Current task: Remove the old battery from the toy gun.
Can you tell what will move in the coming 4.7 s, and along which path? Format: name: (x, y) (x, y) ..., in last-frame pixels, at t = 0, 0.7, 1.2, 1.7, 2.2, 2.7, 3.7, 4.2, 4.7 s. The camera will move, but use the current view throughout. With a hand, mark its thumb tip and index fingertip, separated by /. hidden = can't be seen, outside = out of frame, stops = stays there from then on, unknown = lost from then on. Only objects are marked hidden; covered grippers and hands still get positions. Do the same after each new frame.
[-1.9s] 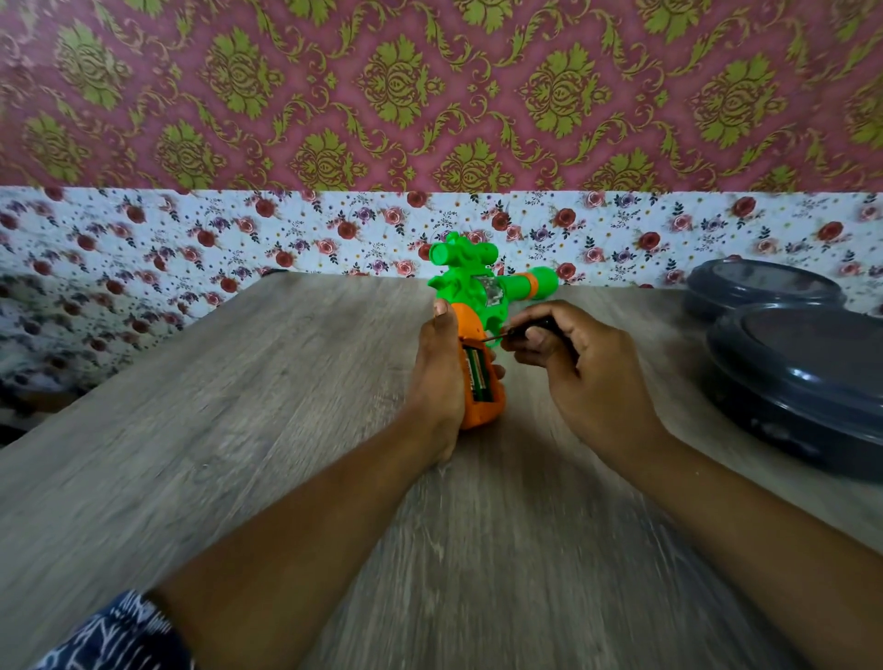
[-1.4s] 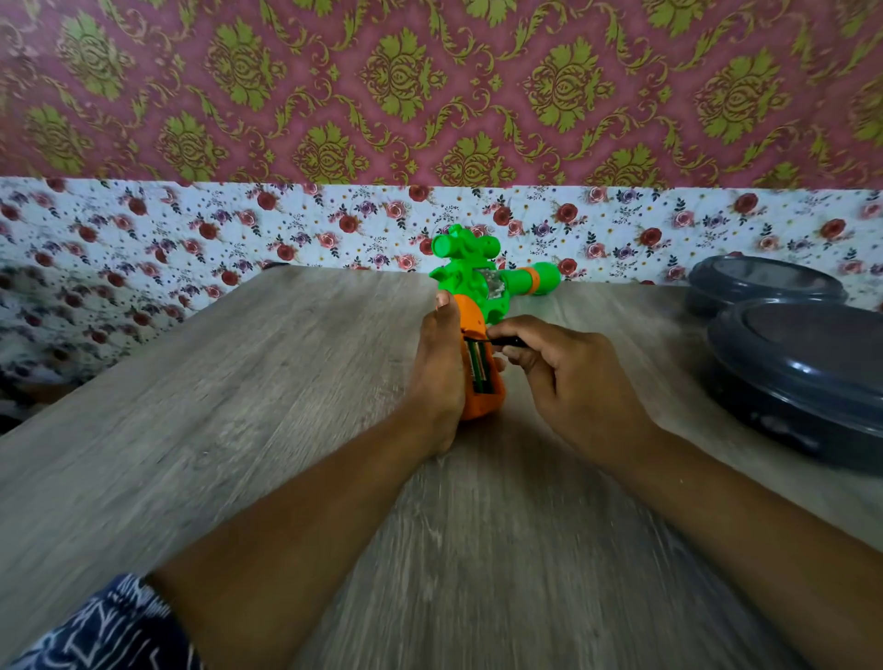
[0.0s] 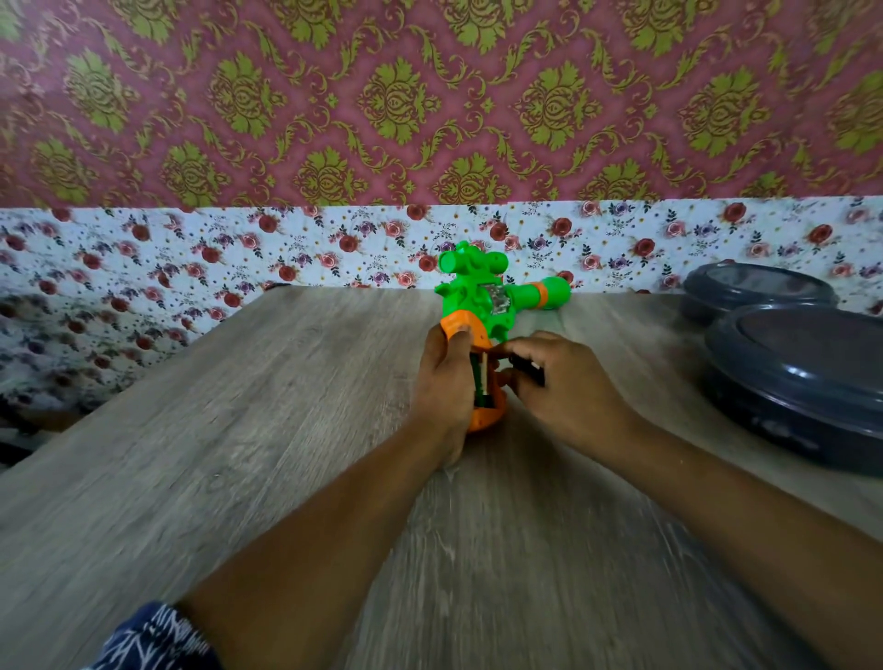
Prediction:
small black screwdriver: (521, 365) (535, 359) (637, 370) (653, 390) (532, 324) (501, 336) (534, 322) (522, 354) hidden
copper and black battery: (487, 374) (499, 379) (640, 435) (644, 439) (662, 442) stops
left hand: (461, 323)/(471, 318) (464, 323)/(477, 322) (463, 323)/(471, 321) (463, 327)/(471, 328) (450, 321)/(486, 336) (462, 329)/(482, 335) (457, 325)/(471, 332) (454, 322)/(477, 331) (466, 322)/(480, 336)
right hand: (506, 369)/(484, 349) (497, 358)/(506, 358) (620, 414)/(628, 409) (633, 417)/(651, 422) (525, 311)/(518, 329) (505, 326)/(490, 334) (551, 276)/(535, 307) (500, 359)/(469, 343) (496, 366)/(480, 352)

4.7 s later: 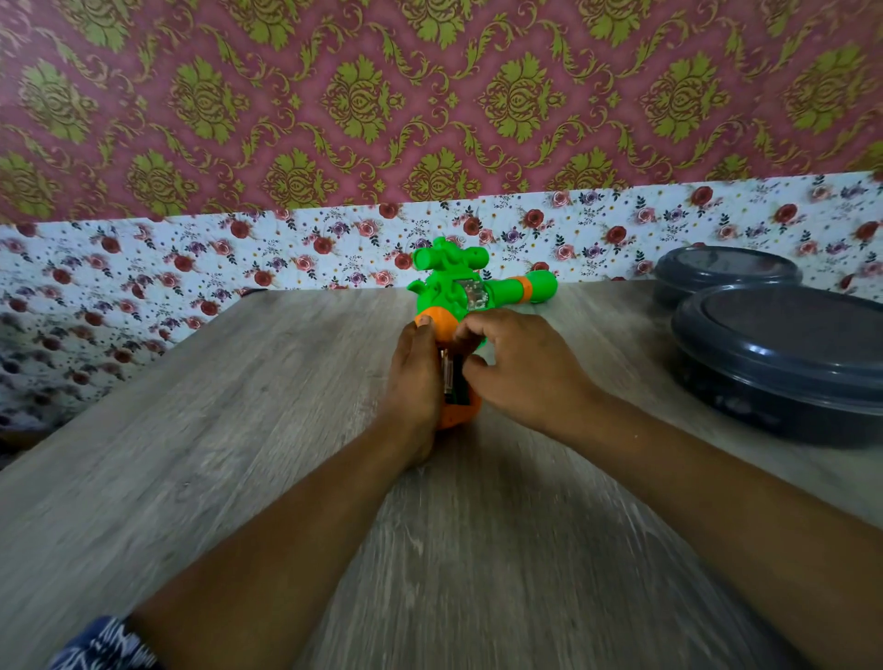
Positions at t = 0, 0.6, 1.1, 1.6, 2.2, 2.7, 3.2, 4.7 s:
small black screwdriver: hidden hidden (497, 344) (491, 344) (490, 341) (495, 336) (523, 337) (496, 366)
copper and black battery: (448, 374) (451, 377) (452, 379) (451, 380) hidden hidden (475, 377) hidden
right hand: (463, 358)/(447, 346) (457, 355)/(442, 343) (453, 358)/(447, 351) (452, 358)/(448, 352) (455, 346)/(463, 356) (451, 343)/(465, 343) (476, 352)/(479, 354) (473, 369)/(445, 338)

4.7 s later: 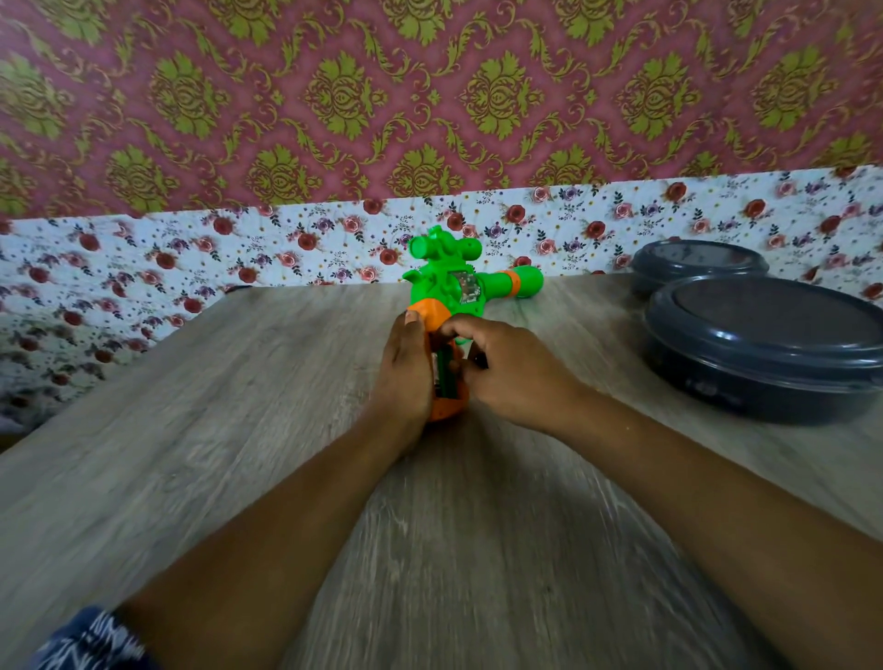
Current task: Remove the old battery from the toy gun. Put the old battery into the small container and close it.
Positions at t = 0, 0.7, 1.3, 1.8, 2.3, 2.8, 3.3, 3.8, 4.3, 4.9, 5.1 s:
green and orange toy gun: (444, 294) (446, 295) (439, 300) (436, 307) (433, 326) (434, 332) (432, 318) stops
small black screwdriver: (477, 355) (500, 339) (564, 331) (613, 325) (494, 434) (497, 440) (507, 452) stops
copper and black battery: (436, 370) (458, 374) (622, 419) (614, 415) stops
small gray container: (691, 276) (691, 276) (691, 276) (691, 276) (691, 276) (691, 276) (691, 276) (717, 278) (686, 291) (592, 318) (590, 315)
small gray lid: (700, 258) (700, 258) (700, 258) (700, 258) (700, 258) (700, 258) (700, 258) (717, 251) (690, 262) (591, 282) (589, 283)
left hand: (419, 304)/(446, 313) (419, 307)/(446, 333) (432, 319)/(437, 325) (448, 327)/(434, 335) (441, 354)/(422, 388) (439, 351)/(412, 391) (518, 256)/(490, 268) (681, 287)/(696, 244) (653, 289)/(664, 263) (546, 339)/(537, 279) (539, 353)/(523, 278)
right hand: (455, 358)/(428, 329) (454, 356)/(459, 346) (615, 402)/(636, 414) (595, 350)/(582, 334) (483, 438)/(476, 431) (484, 453)/(472, 438) (633, 342)/(639, 307) (698, 336)/(679, 295) (703, 333)/(686, 305) (619, 286)/(623, 272) (529, 331)/(554, 270)

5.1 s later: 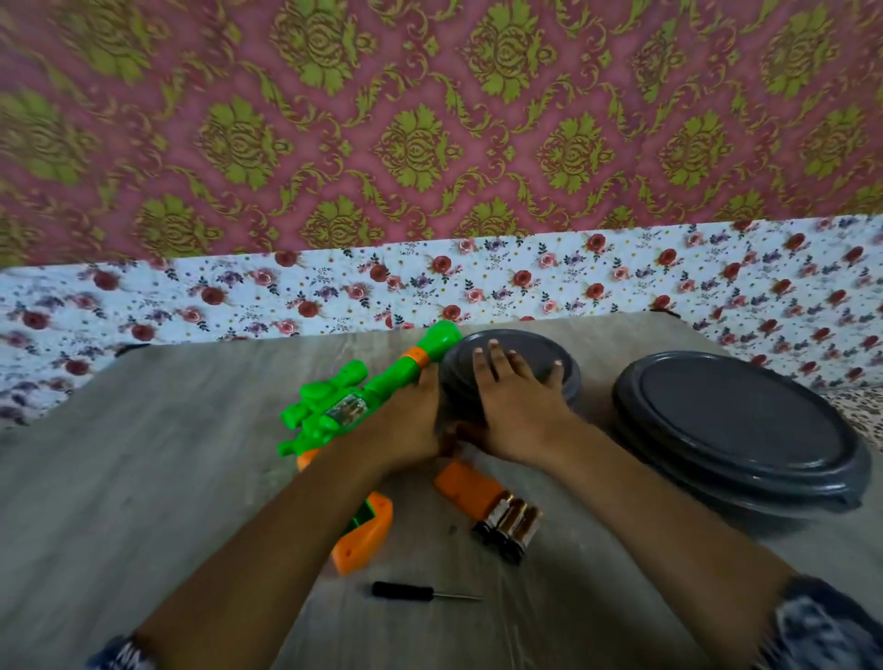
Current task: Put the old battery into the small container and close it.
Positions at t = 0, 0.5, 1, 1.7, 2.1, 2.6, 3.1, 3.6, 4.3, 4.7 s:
copper and black battery: (493, 517) (493, 517) (493, 517) (493, 517) (493, 517) (506, 530) (493, 421) hidden hidden hidden
copper and black battery: (506, 525) (506, 525) (506, 525) (506, 525) (506, 525) (530, 534) (557, 437) hidden hidden hidden
copper and black battery: (521, 533) (521, 533) (521, 533) (521, 533) (521, 533) (548, 547) (571, 445) hidden hidden hidden
small gray lid: (510, 361) (512, 364) (514, 367) (528, 349) (535, 346) (552, 351) (552, 351) (552, 351) (552, 346) (545, 353)
left hand: (459, 443)/(443, 355) (463, 415)/(428, 334) (469, 417)/(434, 336) (485, 439)/(456, 355) (484, 456)/(483, 354) (500, 525)/(538, 484) (506, 441)/(513, 376) (475, 396)/(480, 386) (502, 392)/(476, 317) (521, 402)/(456, 349)
right hand: (448, 421)/(475, 347) (478, 429)/(502, 394) (461, 411)/(498, 412) (523, 362)/(526, 337) (525, 385)/(528, 356) (491, 558)/(516, 490) (522, 451)/(532, 423) (483, 384)/(519, 389) (539, 390)/(555, 343) (527, 402)/(536, 359)

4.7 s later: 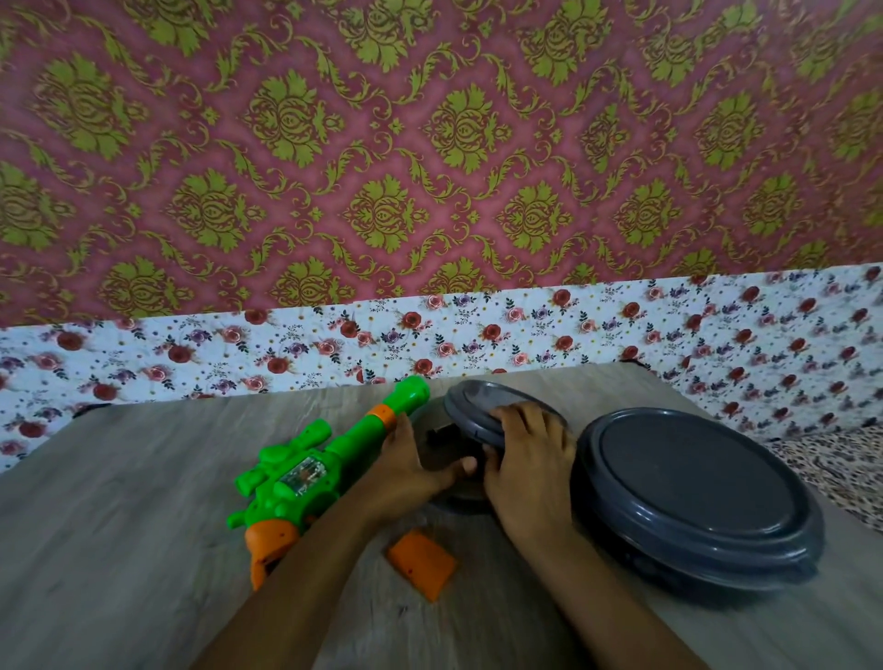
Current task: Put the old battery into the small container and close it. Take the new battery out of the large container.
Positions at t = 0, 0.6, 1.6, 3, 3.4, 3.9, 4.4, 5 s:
small gray container: (469, 467) (451, 480) (465, 483) (467, 477) (532, 417) (566, 399) stops
small gray lid: (505, 410) (468, 424) (459, 427) (465, 429) (527, 380) (563, 366) (563, 376) (563, 376)
large gray container: (694, 533) (694, 533) (694, 533) (694, 533) (694, 533) (694, 533) (690, 552) (644, 609)
large gray lid: (697, 478) (697, 478) (697, 478) (697, 478) (697, 478) (697, 478) (691, 489) (637, 537)
left hand: (479, 464)/(420, 406) (466, 512)/(395, 392) (450, 446)/(438, 404) (446, 471)/(457, 426) (513, 408)/(503, 400) (562, 409)/(543, 386) (640, 534)/(573, 460) outside/(530, 490)
right hand: (489, 462)/(497, 417) (452, 475)/(448, 442) (456, 416)/(461, 402) (486, 463)/(505, 473) (565, 399)/(555, 396) (582, 387)/(585, 393) (655, 441)/(673, 411) (601, 502)/(641, 467)

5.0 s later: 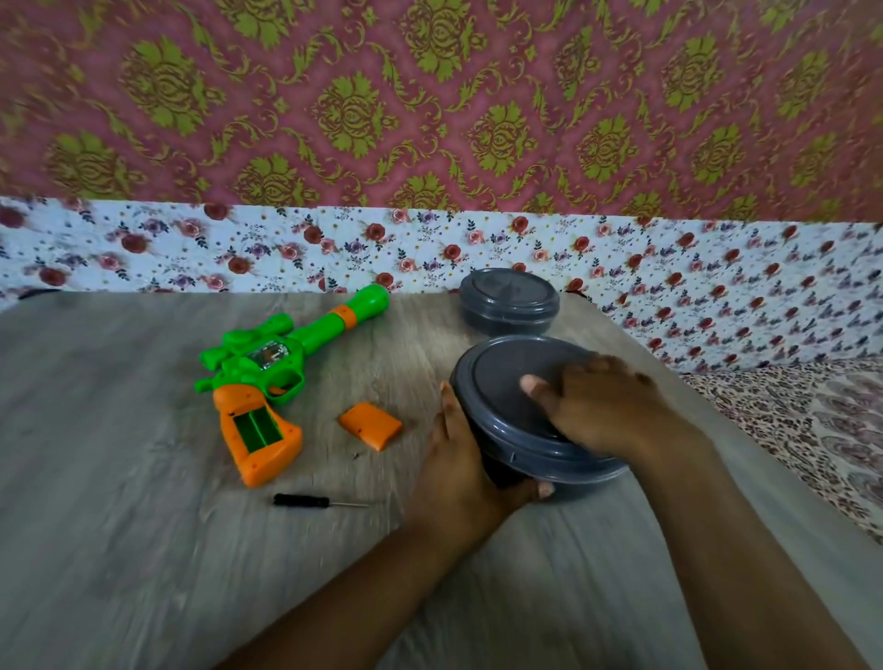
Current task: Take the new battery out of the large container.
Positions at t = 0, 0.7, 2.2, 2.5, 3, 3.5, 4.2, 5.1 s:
large gray container: (544, 449) (545, 441) (544, 424) (543, 426) (544, 427) (543, 429) stops
large gray lid: (545, 394) (546, 395) (577, 349) (597, 357) stops
blue batteries: hidden hidden (481, 388) (481, 388) (474, 397) (478, 402) (524, 422) (527, 426)
left hand: (559, 486)/(468, 367) (536, 467)/(441, 371) (548, 473)/(443, 372) (549, 479)/(470, 381) (552, 476)/(449, 364) (555, 484)/(453, 367) (520, 400)/(495, 353) (490, 409)/(488, 381)
right hand: (524, 376)/(562, 359) (499, 462)/(539, 446) (557, 370)/(573, 342) (493, 390)/(487, 386) (501, 401)/(487, 380) (480, 411)/(473, 399) (516, 450)/(513, 418) (517, 448)/(507, 402)

